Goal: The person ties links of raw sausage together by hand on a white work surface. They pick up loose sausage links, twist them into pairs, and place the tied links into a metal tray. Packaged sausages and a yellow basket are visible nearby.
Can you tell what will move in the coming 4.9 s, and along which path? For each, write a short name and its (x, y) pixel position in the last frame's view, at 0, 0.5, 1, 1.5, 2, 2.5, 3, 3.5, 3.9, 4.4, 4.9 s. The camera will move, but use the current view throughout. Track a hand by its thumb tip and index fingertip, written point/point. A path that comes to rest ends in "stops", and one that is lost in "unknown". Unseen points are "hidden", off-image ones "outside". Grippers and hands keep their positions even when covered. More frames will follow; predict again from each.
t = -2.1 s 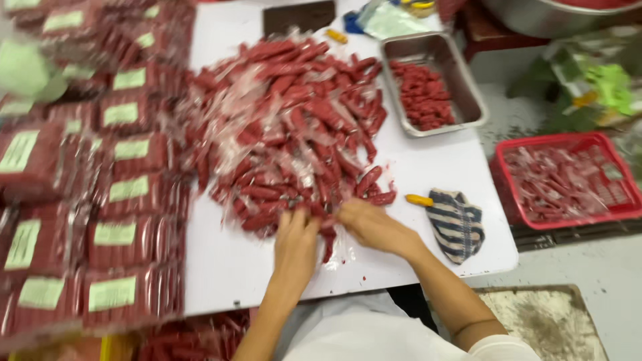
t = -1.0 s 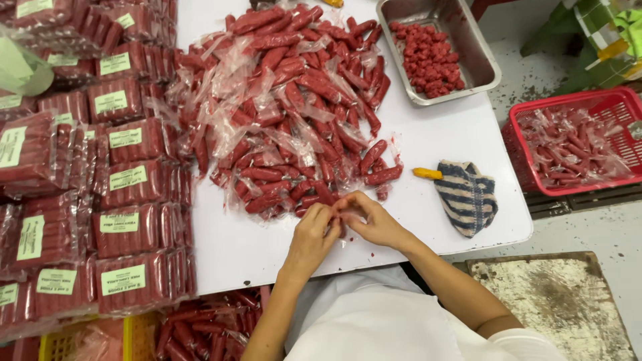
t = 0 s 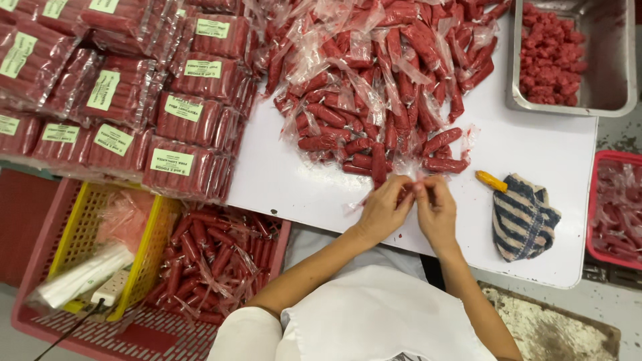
red sausage in clear wrap: hidden hidden (419, 151) (341, 173) (382, 159) (450, 153) (363, 168) (379, 170) (395, 199) (383, 189) (400, 200)
left hand: (413, 193)/(411, 185) (273, 223)/(266, 225) (426, 142)/(429, 140) (343, 141)/(356, 156) (385, 142)/(390, 149) (478, 128)/(477, 136) (377, 148)/(390, 151) (377, 155)/(375, 152) (382, 202)/(381, 197) (378, 195)/(381, 189) (397, 196)/(393, 197)
right hand: (421, 181)/(420, 183) (372, 92)/(397, 66) (433, 140)/(443, 141) (396, 125)/(381, 98) (385, 148)/(395, 140) (507, 107)/(519, 103) (619, 38)/(619, 19) (390, 166)/(381, 112) (391, 208)/(393, 202) (388, 190)/(384, 195) (402, 199)/(402, 190)

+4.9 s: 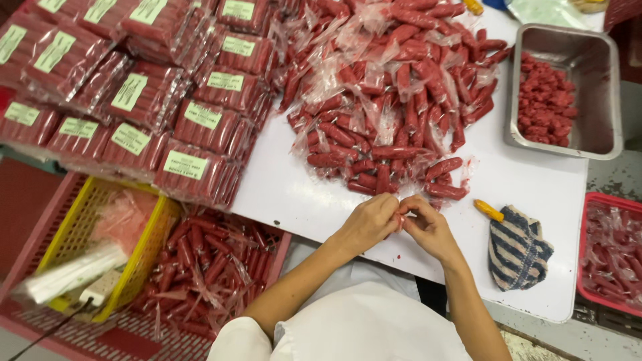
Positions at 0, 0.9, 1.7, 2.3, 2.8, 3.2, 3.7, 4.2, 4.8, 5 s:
red sausage in clear wrap: (399, 219) (378, 218) (382, 220) hidden hidden hidden hidden hidden hidden hidden
red sausage in clear wrap: hidden hidden hidden hidden (444, 197) (377, 208) (408, 217) (415, 201) (379, 239) (375, 215)
left hand: (396, 215)/(393, 215) (373, 214)/(371, 200) (387, 226)/(381, 221) (325, 230)/(323, 229) (451, 196)/(447, 197) (391, 193)/(399, 194) (428, 198)/(418, 214) (423, 175)/(427, 187) (360, 224)/(358, 217) (371, 208)/(373, 200)
right hand: (401, 219)/(401, 210) (388, 211)/(384, 209) (389, 199)/(386, 206) (430, 169)/(440, 167) (474, 185)/(472, 183) (431, 189)/(419, 161) (426, 205)/(430, 200) (559, 128)/(553, 99) (370, 220)/(359, 214) (378, 215)/(374, 208)

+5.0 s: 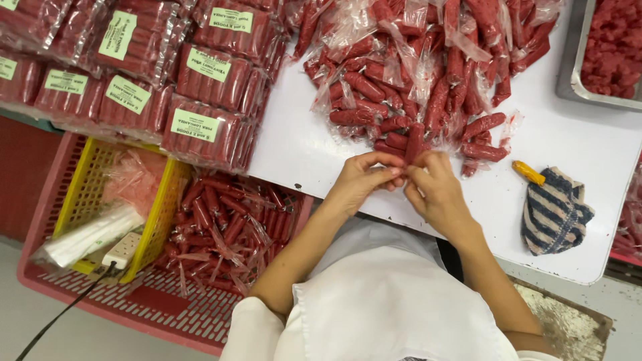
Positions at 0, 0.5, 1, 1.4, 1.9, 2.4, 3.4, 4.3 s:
red sausage in clear wrap: (403, 178) (416, 177) (408, 175) (441, 183) hidden hidden hidden hidden
red sausage in clear wrap: hidden hidden hidden hidden hidden (430, 110) (463, 147) (477, 148)
left hand: (399, 172)/(401, 161) (411, 169)/(409, 169) (401, 165)/(400, 173) (449, 189)/(442, 185) (318, 192)/(325, 193) (402, 91)/(417, 73) (462, 145)/(457, 150) (517, 120)/(506, 133)
right hand: (407, 179)/(404, 171) (420, 172)/(422, 160) (411, 169)/(405, 160) (450, 163)/(446, 168) (405, 61)/(417, 48) (429, 130)/(427, 128) (462, 140)/(471, 141) (574, 92)/(576, 89)

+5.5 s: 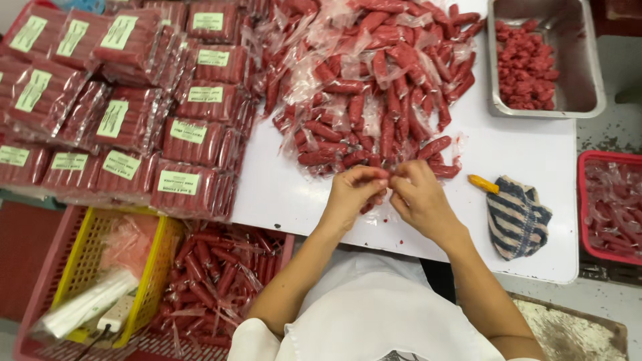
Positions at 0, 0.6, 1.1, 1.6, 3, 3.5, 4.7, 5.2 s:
red sausage in clear wrap: (375, 198) (390, 204) (367, 210) (402, 211) hidden hidden hidden hidden
red sausage in clear wrap: (443, 171) (443, 171) (443, 171) (443, 171) (420, 212) (380, 185) (368, 180) (353, 213)
left hand: (387, 184)/(384, 175) (393, 188)/(391, 186) (371, 188)/(369, 193) (410, 209)/(407, 203) (443, 188)/(443, 205) (387, 155)/(391, 157) (362, 180)/(362, 184) (369, 193)/(368, 184)
right hand: (395, 187)/(392, 186) (401, 187)/(400, 177) (375, 187)/(370, 179) (409, 188)/(404, 191) (463, 170)/(456, 170) (396, 157)/(400, 153) (385, 178)/(379, 173) (377, 193)/(370, 198)

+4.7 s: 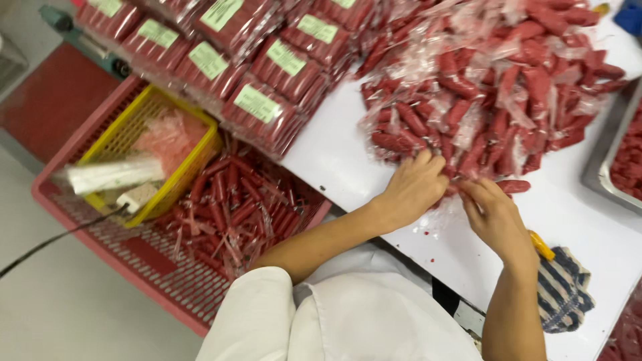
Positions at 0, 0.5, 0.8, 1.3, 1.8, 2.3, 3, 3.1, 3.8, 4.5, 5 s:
red sausage in clear wrap: (448, 189) (420, 213) (441, 215) (423, 213) (453, 223) (424, 201) (247, 207) hidden hidden hidden hidden
red sausage in clear wrap: (393, 142) (393, 142) (393, 142) (393, 142) (393, 142) (393, 142) (396, 140) (401, 148) (459, 222) (455, 198) (451, 212)
left hand: (435, 185)/(432, 188) (438, 201)/(441, 192) (445, 210)/(445, 205) (431, 201)/(438, 198) (454, 213)/(459, 211) (435, 206)/(431, 198) (339, 185)/(333, 165) (387, 167)/(402, 131) (467, 216)/(465, 228) (446, 202)/(446, 202) (441, 224)/(446, 217)
right hand: (463, 195)/(457, 187) (446, 205)/(436, 207) (451, 213)/(452, 213) (441, 200)/(440, 190) (460, 208)/(458, 206) (446, 192)/(442, 193) (406, 149)/(413, 137) (400, 156)/(407, 147) (487, 195)/(484, 192) (466, 222)/(464, 208) (451, 230)/(451, 227)

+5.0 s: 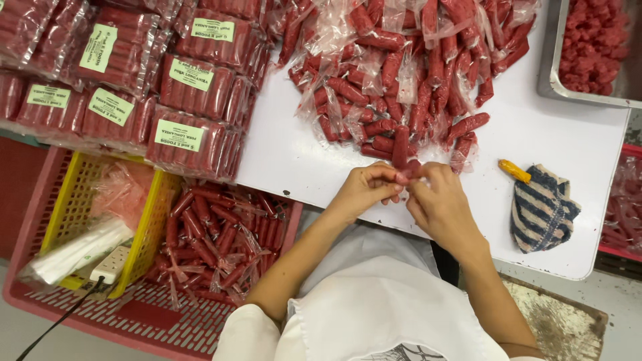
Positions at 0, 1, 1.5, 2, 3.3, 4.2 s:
red sausage in clear wrap: (408, 172) (403, 182) (410, 204) hidden hidden hidden
red sausage in clear wrap: (400, 146) (400, 146) (400, 146) (400, 146) (451, 146) (488, 134)
left hand: (401, 189)/(404, 180) (401, 176)/(400, 183) (420, 203)/(413, 201) (386, 200)/(388, 200) (444, 141)/(446, 144) (497, 110)/(492, 131)
right hand: (412, 191)/(410, 189) (409, 175)/(404, 166) (424, 179)/(417, 186) (433, 163)/(432, 165) (456, 147)/(454, 116) (606, 64)/(617, 46)

